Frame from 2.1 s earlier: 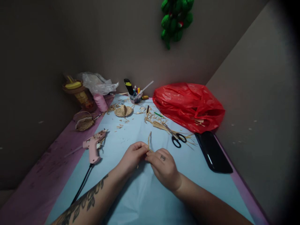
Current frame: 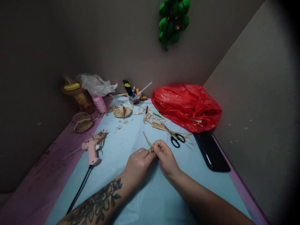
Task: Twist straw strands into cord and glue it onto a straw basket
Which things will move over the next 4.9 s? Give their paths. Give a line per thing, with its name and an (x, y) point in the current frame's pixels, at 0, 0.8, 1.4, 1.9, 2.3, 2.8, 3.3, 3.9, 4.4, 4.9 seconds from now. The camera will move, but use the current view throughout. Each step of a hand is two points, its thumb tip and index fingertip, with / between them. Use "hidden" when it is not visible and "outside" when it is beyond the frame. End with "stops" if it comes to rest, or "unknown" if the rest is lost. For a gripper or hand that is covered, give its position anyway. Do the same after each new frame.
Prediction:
twisted straw cord: (149, 143) (144, 139) (146, 141) (143, 140) (146, 140) (146, 138) (150, 139) (149, 139) (148, 140) (143, 139)
left hand: (152, 158)/(154, 159) (149, 151)/(151, 155) (148, 148)/(147, 155) (146, 145)/(145, 152) (148, 149)/(148, 155) (146, 150)/(146, 154) (149, 150)/(148, 155) (152, 153)/(150, 155) (152, 155)/(152, 148) (151, 150)/(149, 155)
right hand: (155, 145)/(156, 150) (150, 149)/(153, 154) (155, 158)/(154, 159) (145, 165)/(145, 161) (147, 153)/(151, 148) (150, 151)/(151, 154) (154, 149)/(154, 152) (154, 146)/(154, 149) (156, 145)/(156, 148) (152, 149)/(152, 152)

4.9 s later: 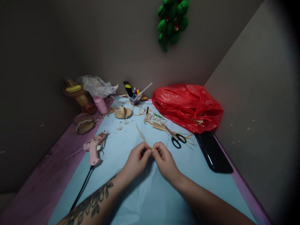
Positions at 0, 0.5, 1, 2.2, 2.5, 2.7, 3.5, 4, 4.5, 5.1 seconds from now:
twisted straw cord: (144, 140) (141, 140) (146, 143) (149, 138) (149, 139) (150, 140) (147, 144) (150, 145) (152, 141) (145, 142)
left hand: (151, 150)/(150, 155) (148, 146)/(145, 152) (149, 148)/(146, 152) (151, 148)/(148, 154) (150, 149)/(149, 153) (150, 147)/(149, 150) (150, 151)/(148, 157) (152, 152)/(148, 159) (152, 148)/(151, 144) (150, 150)/(150, 142)
right hand: (152, 150)/(153, 153) (153, 150)/(152, 148) (149, 160)/(146, 161) (149, 151)/(151, 149) (151, 151)/(152, 152) (150, 151)/(152, 154) (148, 157)/(152, 159) (151, 155)/(152, 159) (151, 150)/(154, 153) (149, 154)/(154, 158)

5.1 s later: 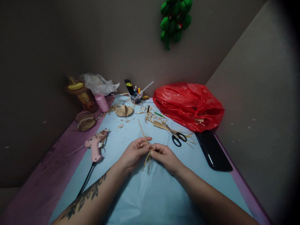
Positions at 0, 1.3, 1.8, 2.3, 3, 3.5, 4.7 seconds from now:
twisted straw cord: (146, 139) (152, 139) (155, 138) (155, 136) (152, 138) (147, 137) (149, 139)
left hand: (151, 148)/(151, 139) (154, 148)/(151, 149) (152, 147)/(150, 148) (153, 153)/(154, 152) (151, 148)/(153, 145) (152, 149)/(152, 152) (151, 146)/(149, 148)
right hand: (149, 152)/(155, 155) (152, 145)/(155, 149) (153, 145)/(156, 149) (155, 143)/(158, 147) (154, 144)/(157, 148) (153, 147)/(155, 149) (149, 158)/(144, 158)

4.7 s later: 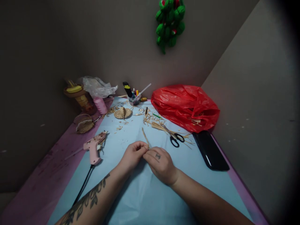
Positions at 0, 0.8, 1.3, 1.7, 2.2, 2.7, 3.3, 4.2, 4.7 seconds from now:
left hand: (149, 147)/(147, 150) (148, 148)/(149, 150) (149, 151)/(151, 150) (152, 153)/(146, 152) (154, 156)/(148, 152) (150, 147)/(147, 152) (152, 149)/(147, 153) (149, 150)/(147, 153) (148, 145)/(146, 149)
right hand: (148, 159)/(142, 159) (151, 148)/(152, 151) (153, 146)/(154, 149) (153, 143)/(154, 147) (151, 145)/(153, 149) (146, 160)/(149, 159) (149, 147)/(152, 151) (149, 153)/(152, 155) (148, 154)/(149, 150)

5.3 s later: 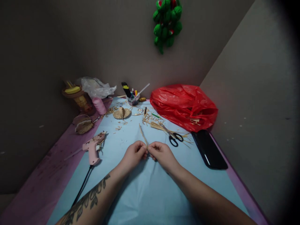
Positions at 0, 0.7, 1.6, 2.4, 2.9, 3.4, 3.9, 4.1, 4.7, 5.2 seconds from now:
twisted straw cord: (144, 139) (147, 136) (143, 138) (148, 136) (148, 136) (149, 138) (153, 136) (155, 139) (158, 142) (161, 142)
left hand: (148, 146)/(146, 150) (151, 154)/(151, 158) (146, 148)/(147, 151) (145, 149)/(148, 145) (149, 150)/(149, 144) (152, 150)/(148, 151) (151, 148)/(148, 149) (152, 150)/(149, 153) (154, 153)/(153, 154) (152, 149)/(150, 153)
right hand: (148, 148)/(149, 152) (151, 144)/(151, 147) (149, 147)/(150, 150) (147, 150)/(148, 152) (149, 147)/(149, 150) (149, 147)/(152, 150) (149, 147)/(151, 147) (151, 146)/(150, 145) (149, 149)/(149, 152) (149, 148)/(148, 147)

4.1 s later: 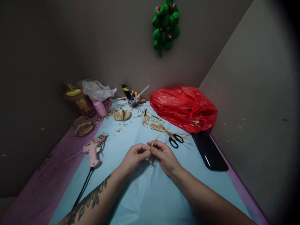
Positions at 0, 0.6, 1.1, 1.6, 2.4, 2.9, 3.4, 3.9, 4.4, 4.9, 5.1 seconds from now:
twisted straw cord: (155, 141) (158, 143) (161, 144) (129, 132) (127, 130) (125, 130) (121, 130) (121, 129) (122, 129) (117, 124) (103, 119)
left hand: (153, 152)/(149, 154) (154, 155)/(153, 155) (152, 151)/(150, 155) (135, 138)/(135, 140) (132, 136)/(134, 139) (129, 136)/(132, 138) (127, 135)/(128, 136) (126, 135)/(129, 136) (128, 134)/(130, 137) (125, 136)/(124, 136) (114, 132)/(113, 132)
right hand: (151, 148)/(150, 147) (149, 151)/(150, 153) (149, 150)/(148, 148) (161, 125)/(160, 126) unknown

